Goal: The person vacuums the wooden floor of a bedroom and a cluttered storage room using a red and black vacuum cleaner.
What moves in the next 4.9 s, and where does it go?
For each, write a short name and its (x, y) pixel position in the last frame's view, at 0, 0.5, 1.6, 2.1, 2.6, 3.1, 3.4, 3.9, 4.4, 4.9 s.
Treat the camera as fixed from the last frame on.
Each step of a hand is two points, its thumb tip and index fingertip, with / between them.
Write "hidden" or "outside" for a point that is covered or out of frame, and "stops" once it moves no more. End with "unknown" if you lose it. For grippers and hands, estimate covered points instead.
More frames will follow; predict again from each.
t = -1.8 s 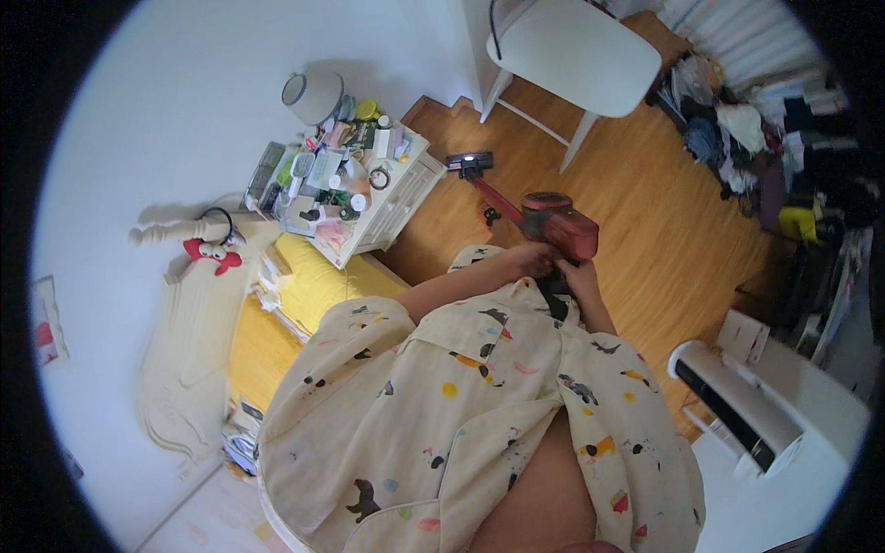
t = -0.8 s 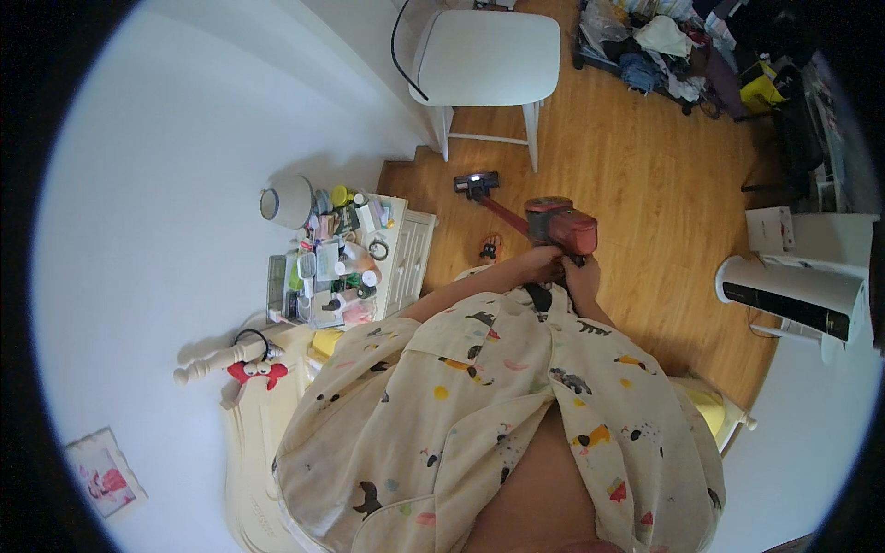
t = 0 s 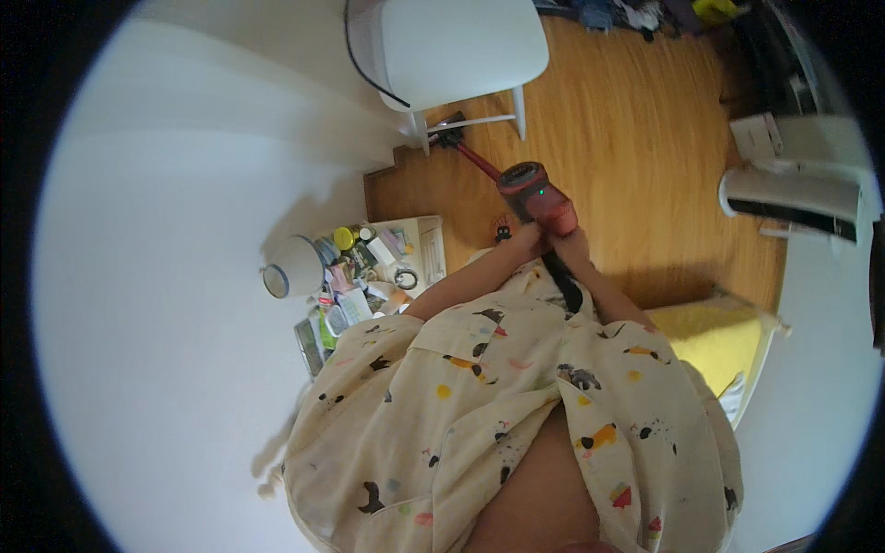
red and black stick vacuum cleaner: (530, 191) (528, 196) (528, 186) (526, 171) (544, 185) (561, 225) (588, 269) (591, 284) (653, 210) (634, 189)
left hand: (554, 214)/(566, 214) (546, 224)/(555, 222) (543, 209)/(554, 215) (539, 195)/(548, 201) (561, 213)/(569, 216) (565, 267)/(572, 262) (587, 308)/(595, 309) (584, 320)/(584, 324) (645, 245)/(642, 253) (612, 230)/(611, 237)
right hand: (546, 233)/(558, 227) (536, 236)/(543, 229) (530, 222)/(536, 211) (526, 211)/(531, 200) (544, 226)/(549, 211) (572, 269)/(580, 263) (594, 315)/(603, 306) (582, 326)/(596, 319) (648, 250)/(660, 253) (629, 226)/(636, 223)

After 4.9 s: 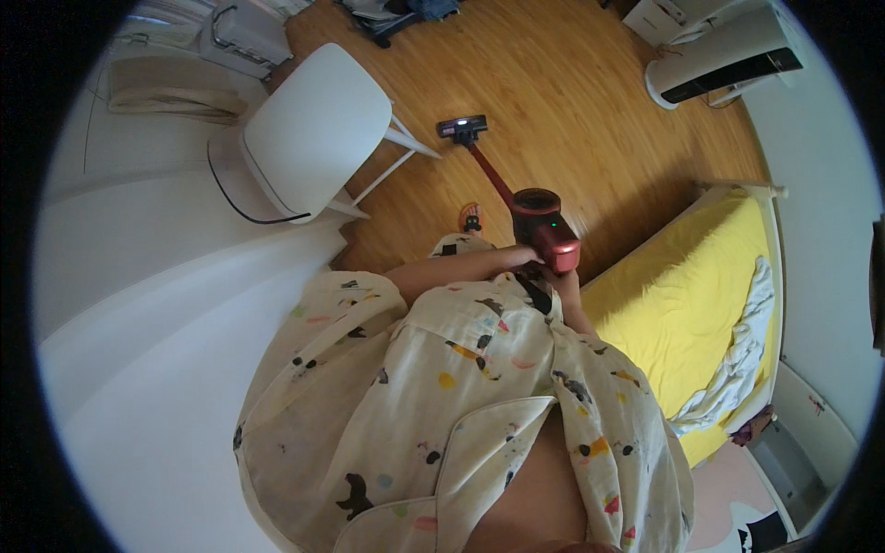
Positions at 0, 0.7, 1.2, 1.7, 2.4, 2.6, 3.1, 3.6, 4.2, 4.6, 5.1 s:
red and black stick vacuum cleaner: (541, 223) (561, 182) (467, 149) (486, 131) (529, 92) (552, 77) (613, 103) (606, 99) (558, 53) (562, 37) (587, 51)
left hand: (539, 266)/(541, 271) (559, 216)/(567, 213) (486, 177)/(495, 171) (502, 155)/(506, 155) (548, 114)/(553, 116) (571, 103)/(574, 105) (621, 142)/(628, 143) (617, 134)/(623, 136) (571, 75)/(575, 77) (575, 62)/(581, 66) (597, 82)/(604, 88)
right hand: (545, 265)/(553, 256) (558, 224)/(562, 208) (482, 184)/(489, 156) (495, 167)/(516, 145) (546, 127)/(548, 115) (572, 111)/(574, 104) (631, 140)/(634, 130) (620, 135)/(624, 135) (562, 82)/(566, 81) (568, 64)/(572, 63) (589, 69)/(599, 69)

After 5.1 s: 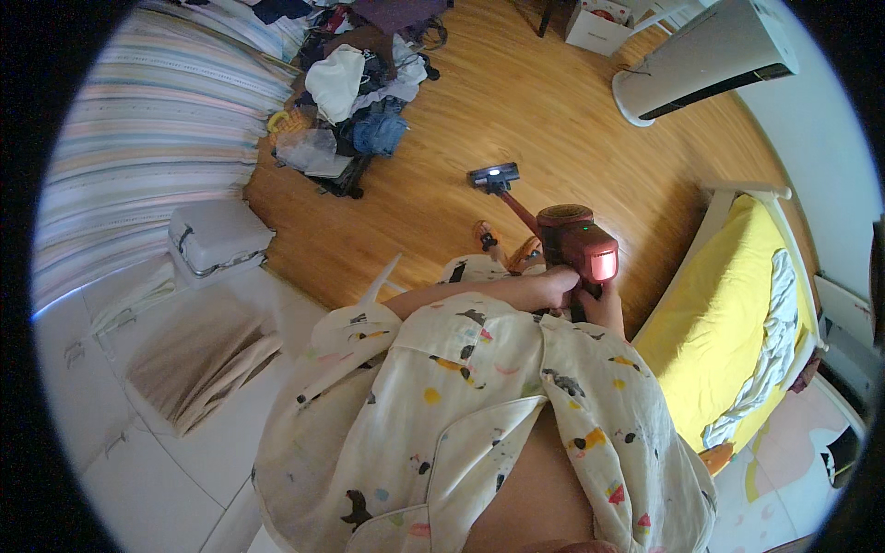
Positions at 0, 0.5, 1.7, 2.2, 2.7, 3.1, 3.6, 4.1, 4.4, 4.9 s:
red and black stick vacuum cleaner: (571, 238) (581, 222) (566, 110) (593, 113) (601, 95) (575, 65) (541, 35) (542, 21) (549, 14) (566, 7)
left hand: (592, 274)/(600, 277) (600, 263)/(610, 266) (580, 140)/(584, 141) (607, 142)/(613, 142) (609, 119)/(613, 117) (583, 84)/(589, 86) (536, 61)/(536, 59) (538, 46)/(543, 42) (536, 32)/(545, 30) (552, 19)/(555, 27)
right hand: (583, 291)/(592, 272) (588, 275)/(610, 252) (582, 148)/(590, 120) (610, 151)/(613, 129) (610, 132)/(620, 112) (579, 97)/(582, 87) (537, 53)/(540, 44) (536, 36)/(538, 32) (540, 27)/(542, 21) (555, 22)/(550, 20)

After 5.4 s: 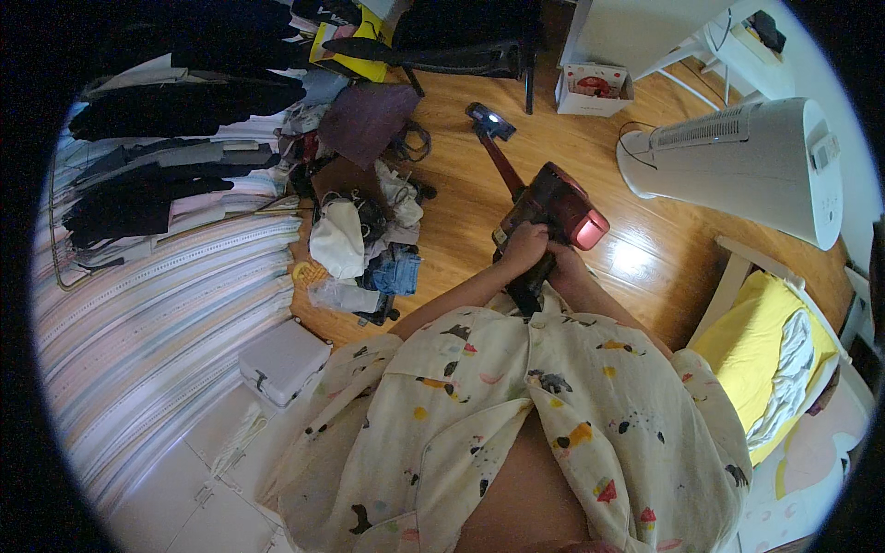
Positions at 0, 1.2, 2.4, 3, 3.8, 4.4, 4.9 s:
red and black stick vacuum cleaner: (555, 203) (553, 235) (503, 248) (518, 260) (527, 349) (506, 397) (499, 401)
left hand: (544, 234)/(547, 232) (567, 265)/(575, 259) (529, 265)/(533, 259) (553, 263)/(555, 260) (558, 340)/(559, 331) (529, 385)/(527, 372) (515, 386)/(511, 376)
right hand: (544, 243)/(538, 232) (554, 288)/(554, 272) (532, 273)/(523, 250) (553, 276)/(547, 261) (565, 364)/(557, 348) (537, 402)/(526, 391) (519, 401)/(501, 398)

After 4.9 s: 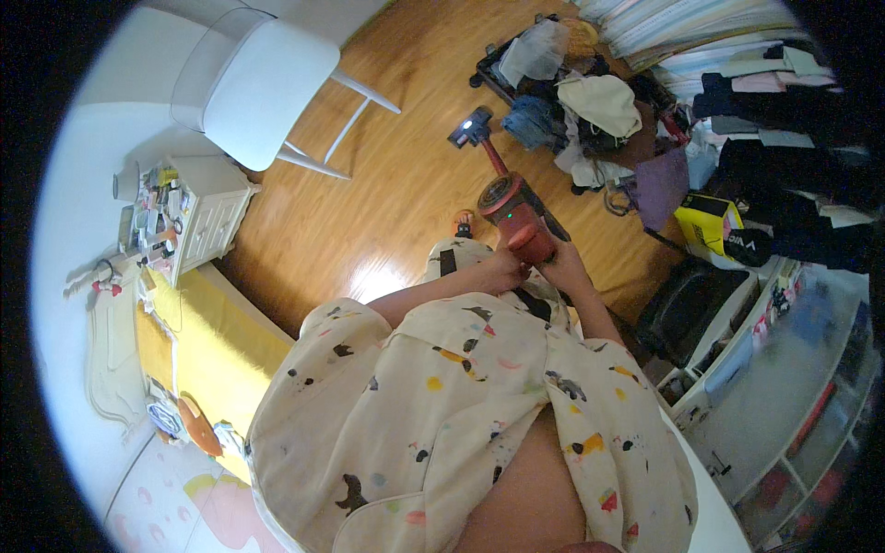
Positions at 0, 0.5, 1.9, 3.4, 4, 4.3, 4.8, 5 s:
red and black stick vacuum cleaner: (512, 212) (512, 168) (462, 60) (440, 17) outside outside outside outside
left hand: (525, 239)/(533, 235) (525, 198)/(527, 197) (482, 74)/(498, 77) (446, 40)/(454, 37) (456, 22)/(462, 21) outside/(453, 4) outside outside
right hand: (534, 258)/(538, 232) (534, 208)/(540, 180) (484, 89)/(490, 81) (452, 41)/(463, 28) (452, 16)/(463, 13) (442, 9)/outside outside outside

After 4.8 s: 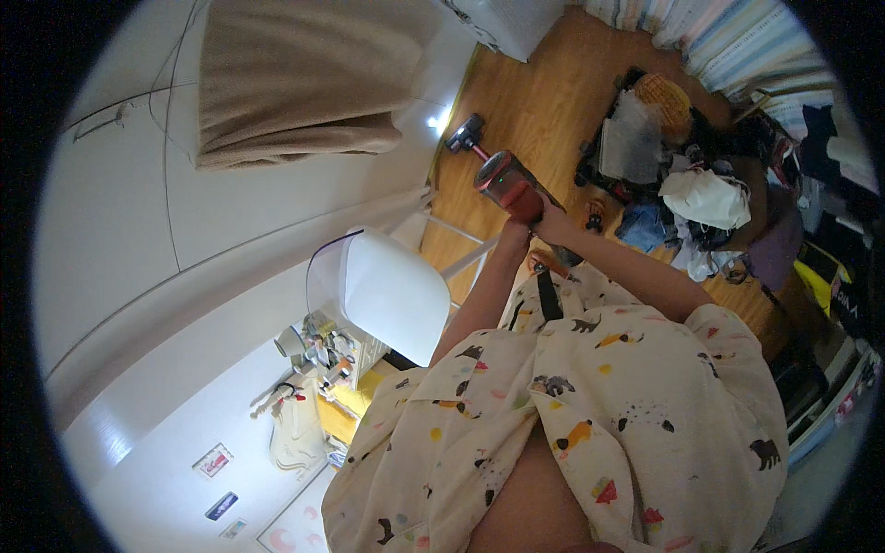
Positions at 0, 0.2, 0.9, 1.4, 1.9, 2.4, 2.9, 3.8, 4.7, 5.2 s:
red and black stick vacuum cleaner: (506, 184) (512, 183) (519, 269) (534, 291) (537, 279) (553, 238) (534, 265) (518, 228) (516, 171) (521, 133)
left hand: (532, 204)/(535, 196) (536, 206)/(541, 198) (517, 313)/(529, 298) (525, 336)/(533, 321) (525, 324)/(532, 309) (553, 286)/(554, 270) (548, 309)/(550, 290) (546, 265)/(547, 244) (546, 199)/(540, 187) (545, 167)/(544, 154)
right hand: (523, 222)/(533, 186) (531, 226)/(537, 192) (515, 313)/(526, 289) (519, 332)/(532, 310) (514, 326)/(528, 305) (538, 281)/(559, 256) (538, 300)/(553, 278) (534, 262)/(541, 236) (546, 202)/(542, 167) (533, 167)/(547, 139)

